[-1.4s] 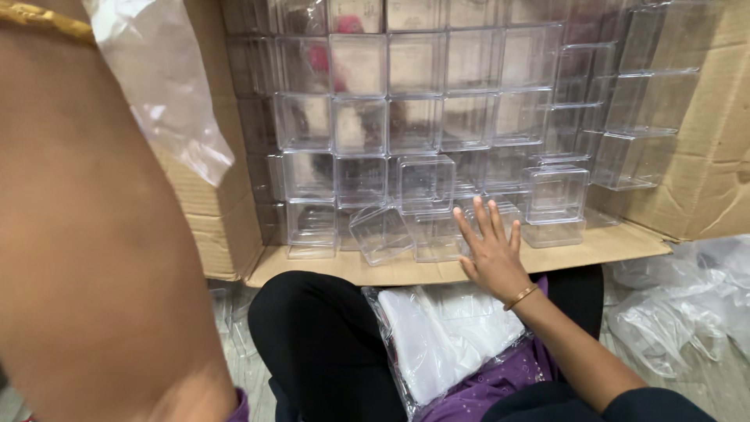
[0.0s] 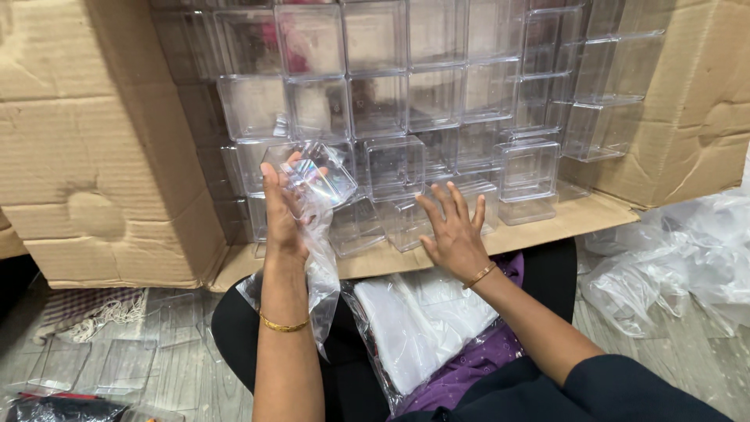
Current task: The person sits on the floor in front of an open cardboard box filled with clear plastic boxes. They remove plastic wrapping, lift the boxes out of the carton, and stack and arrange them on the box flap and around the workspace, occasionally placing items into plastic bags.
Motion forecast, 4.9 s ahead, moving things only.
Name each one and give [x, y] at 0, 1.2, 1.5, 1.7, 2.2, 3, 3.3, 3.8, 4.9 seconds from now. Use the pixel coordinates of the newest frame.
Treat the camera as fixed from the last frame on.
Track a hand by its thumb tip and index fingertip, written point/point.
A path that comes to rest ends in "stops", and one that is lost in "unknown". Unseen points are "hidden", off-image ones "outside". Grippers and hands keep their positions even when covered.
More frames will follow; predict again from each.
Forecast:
thin clear plastic bag: [319, 270] [309, 279] [327, 292] [336, 293] [345, 296] [342, 299] [345, 297] [340, 302] [339, 326]
clear plastic box: [311, 176] [320, 214] [337, 200] [375, 218] [379, 214] [377, 212] [376, 210] [379, 216] [380, 219]
clear plastic lid: [451, 213] [473, 211] [470, 217] [442, 216] [396, 210] [392, 211] [385, 209] [388, 214] [395, 220]
left hand: [260, 166]/[302, 153] [289, 178]/[318, 184] [308, 182]/[343, 174] [353, 183]/[380, 188] [356, 186]/[386, 191] [353, 189]/[380, 191] [357, 189]/[387, 192] [357, 190]/[385, 192] [362, 189]/[366, 193]
right hand: [423, 238]/[420, 197] [448, 223]/[461, 185] [445, 227]/[481, 180] [423, 249]/[447, 173] [405, 256]/[403, 167] [402, 258]/[395, 170] [393, 258]/[385, 167] [396, 261]/[388, 171] [395, 265]/[394, 179]

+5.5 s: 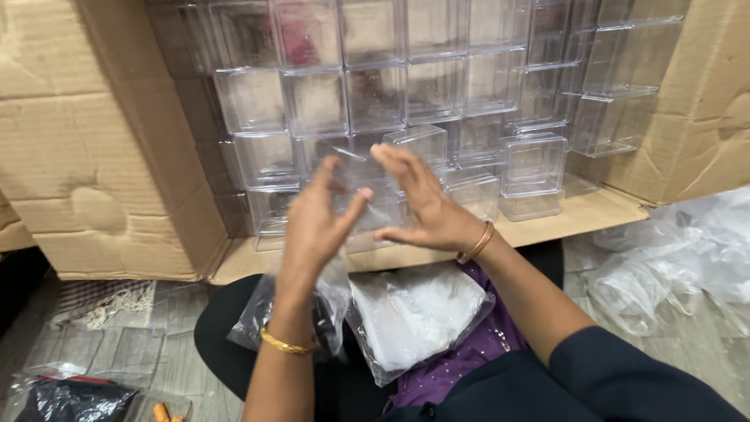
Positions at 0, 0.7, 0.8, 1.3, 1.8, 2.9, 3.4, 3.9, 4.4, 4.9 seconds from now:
thin clear plastic bag: [319, 307] [301, 283] [308, 280] [320, 290] [319, 291] [317, 287] [320, 290] [364, 281] [355, 287] [370, 297]
clear plastic box: [357, 188] [365, 169] stops
clear plastic box: [533, 165] [533, 164] [535, 162] [511, 126] [493, 137] [479, 147] stops
clear plastic box: hidden hidden hidden hidden hidden [535, 158] [530, 183] [431, 214] [416, 215] [415, 207]
clear plastic lid: [530, 205] hidden hidden hidden hidden [537, 209] [540, 218] [540, 218] [522, 225] [467, 198]
left hand: [363, 191]/[330, 163] [355, 178]/[318, 154] [351, 174]/[315, 150] [318, 205]/[315, 192] [334, 211]/[332, 197] [328, 208]/[328, 197] [311, 209]/[310, 199] [402, 212]/[417, 183] [381, 191]/[414, 181] [396, 184]/[418, 182]
right hand: [378, 235]/[382, 148] [505, 179]/[530, 141] [519, 175]/[560, 136] [482, 145]/[531, 94] [460, 143]/[520, 94] [525, 206]/[575, 171] [503, 186]/[552, 157] [492, 198]/[490, 184] [545, 215]/[546, 203] [448, 225]/[447, 209]

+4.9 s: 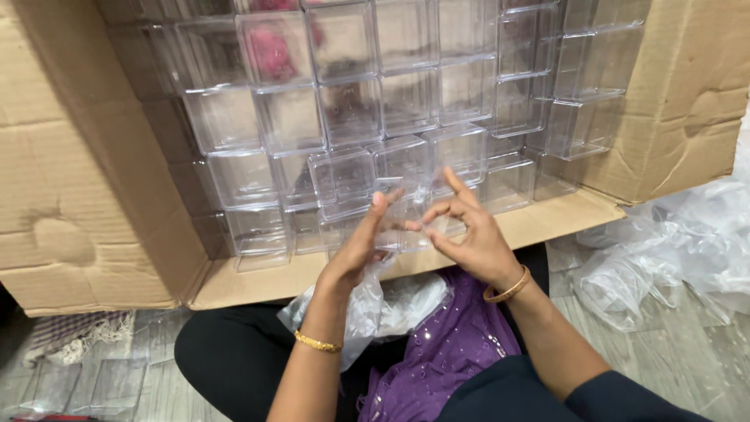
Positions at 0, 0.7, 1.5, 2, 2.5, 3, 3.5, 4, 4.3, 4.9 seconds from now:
thin clear plastic bag: [357, 311] [352, 313] [354, 327] [354, 323] [352, 331] [338, 316] [338, 314] [339, 309] stops
clear plastic box: [398, 217] [398, 219] [413, 222] [411, 230] [409, 232] [533, 207] [507, 203] stops
clear plastic lid: [443, 211] [433, 213] [430, 223] [426, 230] [422, 234] [539, 211] hidden hidden hidden hidden
clear plastic lid: hidden hidden hidden hidden hidden hidden hidden hidden [488, 142] [514, 139]
left hand: [377, 196]/[401, 191] [378, 199]/[403, 207] [388, 204]/[403, 209] [387, 210]/[398, 214] [393, 213]/[405, 227] [383, 223]/[391, 219] [377, 236]/[387, 226] [378, 235]/[389, 224] stops
right hand: [432, 233]/[430, 217] [423, 255]/[446, 173] [420, 270]/[430, 179] [416, 279]/[426, 188] [413, 283]/[422, 193] [495, 219]/[561, 174] [487, 161]/[505, 146] [479, 152]/[493, 138] [480, 152]/[492, 132] [496, 157]/[529, 130]

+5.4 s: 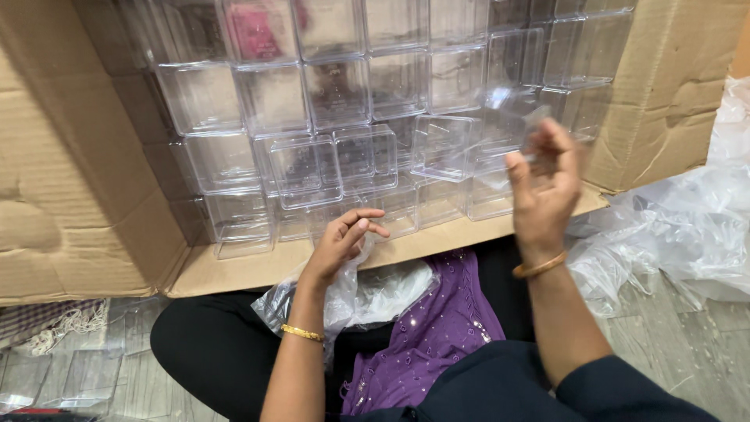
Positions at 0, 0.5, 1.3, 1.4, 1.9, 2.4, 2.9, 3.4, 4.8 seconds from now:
thin clear plastic bag: [330, 295] [330, 294] [313, 303] [313, 305] [327, 281] [344, 276] [298, 313] hidden hidden
clear plastic lid: [513, 123] [374, 212] [331, 210] [332, 210] [318, 163] [367, 164] [348, 205] [130, 391] hidden
clear plastic lid: hidden hidden hidden hidden [407, 127] [413, 141] [407, 187] [407, 169] [443, 161]
left hand: [367, 223]/[381, 214] [339, 211]/[368, 197] [287, 213]/[333, 193] [289, 215]/[336, 192] [308, 202]/[336, 184] [346, 197]/[370, 182] [324, 228]/[334, 200] [119, 377]/[106, 352] [171, 56]/[149, 42]
right hand: [504, 158]/[537, 128] [431, 210]/[425, 201] [381, 286]/[373, 268] [399, 309]/[381, 284] [405, 163]/[390, 130] [409, 167]/[402, 119] [421, 194]/[414, 173] [444, 186]/[440, 171] [452, 170]/[465, 122]

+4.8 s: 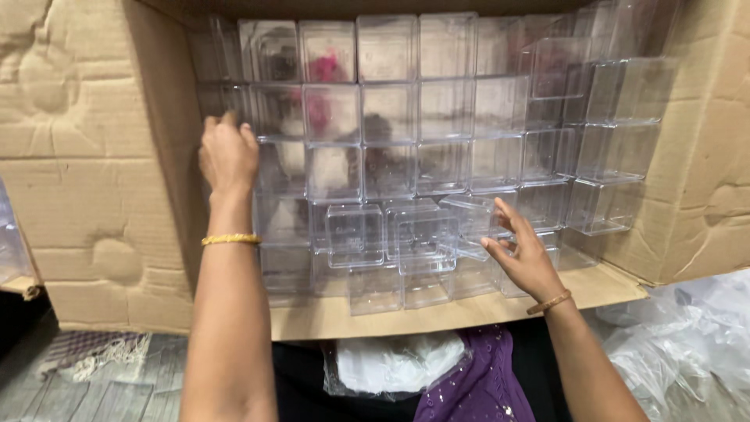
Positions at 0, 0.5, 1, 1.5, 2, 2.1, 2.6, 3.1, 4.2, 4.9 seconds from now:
thin clear plastic bag: hidden [249, 189] [344, 365] [367, 347] [367, 353] [366, 359] [373, 373] [369, 381] [371, 360] [377, 373]
clear plastic lid: [475, 232] [525, 232] [436, 277] [450, 276] [463, 266] [466, 266] [451, 280] [441, 284] hidden hidden
clear plastic box: [225, 111] [225, 107] [399, 278] [416, 271] [415, 254] [426, 270] [447, 288] [438, 292] [457, 296] [457, 296]
left hand: [250, 127]/[236, 115] [234, 110]/[209, 95] [411, 265]/[400, 256] [414, 251]/[408, 233] [400, 243]/[416, 245] [404, 248]/[421, 248] [417, 263]/[431, 259] [417, 267]/[428, 276] [387, 292]/[394, 283] [403, 342]/[405, 320]
right hand: [483, 242]/[497, 199] [526, 240]/[539, 204] [421, 309]/[447, 233] [463, 289]/[458, 232] [450, 303]/[476, 223] [452, 309]/[481, 220] [444, 329]/[463, 237] [433, 333]/[447, 244] [490, 274]/[494, 264] [485, 331]/[476, 309]

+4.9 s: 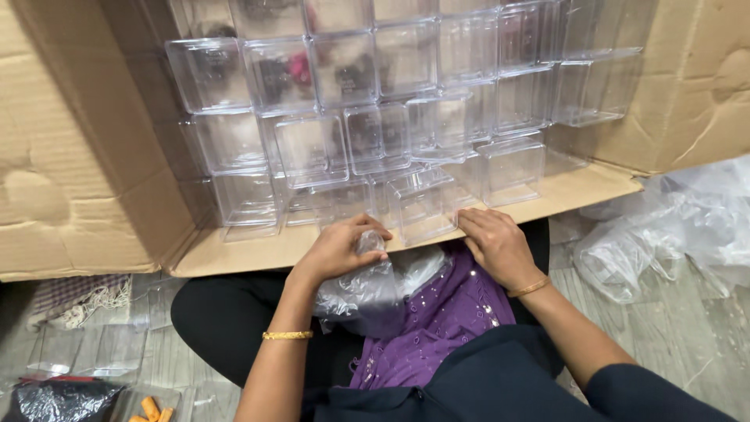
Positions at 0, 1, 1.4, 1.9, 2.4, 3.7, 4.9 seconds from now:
thin clear plastic bag: [361, 287] [350, 286] [348, 252] [401, 245] [442, 214] [596, 246] [638, 264]
left hand: [385, 256]/[386, 236] [360, 208]/[373, 199] [358, 174]/[359, 145] [393, 216]/[396, 210] [397, 190]/[388, 195] [396, 193]/[397, 173] [417, 230]/[396, 214]
right hand: [467, 239]/[457, 217] [473, 227]/[469, 199] [498, 143]/[491, 118] [424, 207]/[417, 203] [486, 173]/[482, 170] [637, 264]/[620, 256] [649, 236]/[663, 233]

